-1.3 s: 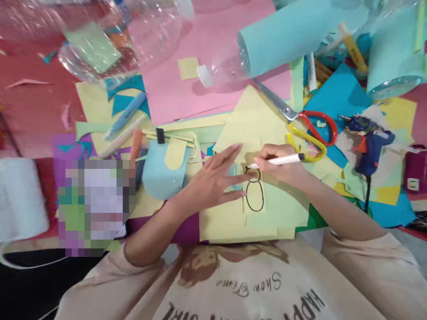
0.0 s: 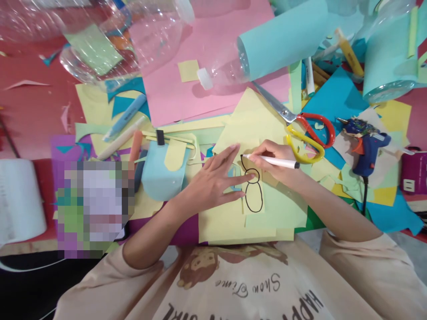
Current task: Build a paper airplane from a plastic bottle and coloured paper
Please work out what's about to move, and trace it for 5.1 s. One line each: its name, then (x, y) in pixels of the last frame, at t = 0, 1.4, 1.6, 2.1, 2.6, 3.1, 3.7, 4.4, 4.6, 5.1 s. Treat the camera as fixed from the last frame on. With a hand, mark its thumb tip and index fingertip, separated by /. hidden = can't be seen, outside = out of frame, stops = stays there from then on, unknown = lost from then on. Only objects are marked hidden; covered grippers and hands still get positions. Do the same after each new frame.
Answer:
white marker with black tip: (270, 161) (273, 155) (275, 155) (280, 154) (285, 154) (285, 154) (288, 155) (281, 153) stops
right hand: (248, 158)/(255, 161) (253, 150)/(261, 152) (255, 147)/(263, 153) (259, 147)/(268, 153) (261, 145)/(271, 153) (264, 144)/(275, 153) (266, 146)/(278, 155) (261, 144)/(266, 152) (261, 144)/(266, 153) (261, 146)/(269, 156)

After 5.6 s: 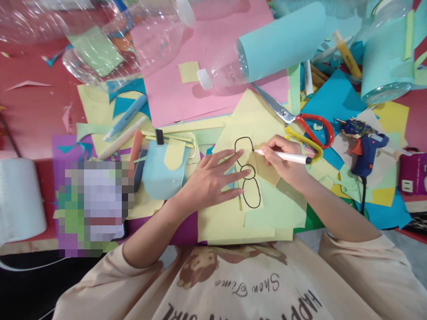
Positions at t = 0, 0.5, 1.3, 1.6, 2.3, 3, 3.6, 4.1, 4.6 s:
white marker with black tip: (282, 156) (283, 158) (283, 160) (282, 162) (275, 153) (265, 158) (265, 160) (263, 165) (268, 161)
yellow paper strip with propeller drawing: (248, 172) (248, 172) (248, 172) (248, 172) (246, 176) (249, 177) (253, 186) (253, 192) (253, 190)
left hand: (242, 188)/(249, 172) (242, 188)/(250, 172) (243, 188)/(250, 172) (242, 188)/(249, 172) (243, 190)/(248, 176) (235, 175)/(242, 173) (231, 170)/(241, 167) (234, 162)/(242, 160) (230, 150)/(237, 145)
right hand: (262, 148)/(271, 159) (261, 152)/(271, 162) (261, 157)/(272, 166) (260, 160)/(269, 168) (259, 149)/(251, 139) (252, 156)/(244, 146) (250, 159)/(248, 152) (252, 158)/(244, 156) (258, 156)/(250, 150)

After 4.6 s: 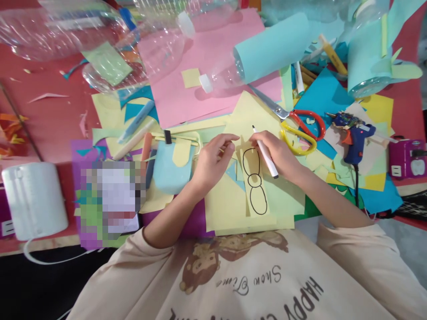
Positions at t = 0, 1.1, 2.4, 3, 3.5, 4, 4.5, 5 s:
white marker with black tip: (266, 153) (240, 139) (240, 139) (240, 139) hidden hidden hidden hidden
yellow paper strip with propeller drawing: (254, 180) (208, 141) (198, 149) (197, 155) (197, 156) (198, 156) (199, 156) (197, 148)
scissors with red and yellow handles: (287, 117) (287, 117) (303, 130) (283, 177) (271, 182) (270, 180) (269, 178) (274, 180)
clear plastic bottle wrapped in light blue paper: (257, 56) (257, 56) (249, 48) (260, 89) (268, 111) stops
left hand: (232, 145)/(237, 141) (222, 138)/(223, 152) (232, 146)/(234, 165) (230, 147)/(233, 172) (231, 148)/(237, 168) (231, 149)/(238, 170) (231, 149)/(237, 171) (231, 147)/(236, 163)
right hand: (257, 150)/(249, 145) (260, 139)/(259, 149) (309, 147)/(298, 132) (332, 205)/(271, 191) (292, 203)/(260, 187) (287, 198)/(259, 184) (286, 195)/(258, 185) (292, 200)/(264, 186)

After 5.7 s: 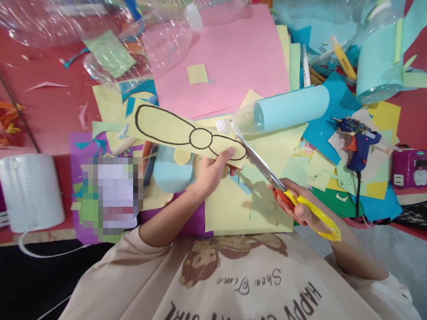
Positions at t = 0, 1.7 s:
yellow paper strip with propeller drawing: (200, 139) (212, 131)

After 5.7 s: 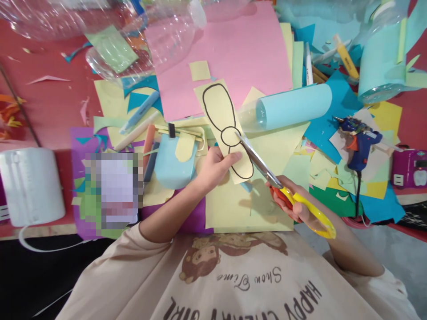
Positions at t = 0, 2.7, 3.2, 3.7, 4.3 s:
yellow paper strip with propeller drawing: (230, 137) hidden (240, 152) (238, 148) (238, 148)
right hand: (296, 206)/(265, 187) (304, 206)/(264, 192) (301, 201)/(261, 187) (305, 202)/(262, 187) (303, 207)/(269, 190)

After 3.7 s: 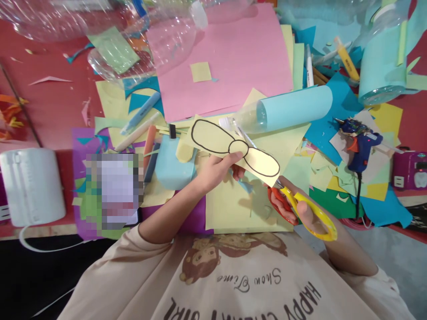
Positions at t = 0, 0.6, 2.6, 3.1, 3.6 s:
right hand: (305, 204)/(262, 189) (303, 209)/(269, 192) (305, 214)/(268, 196) (289, 200)/(264, 194) (296, 203)/(263, 189)

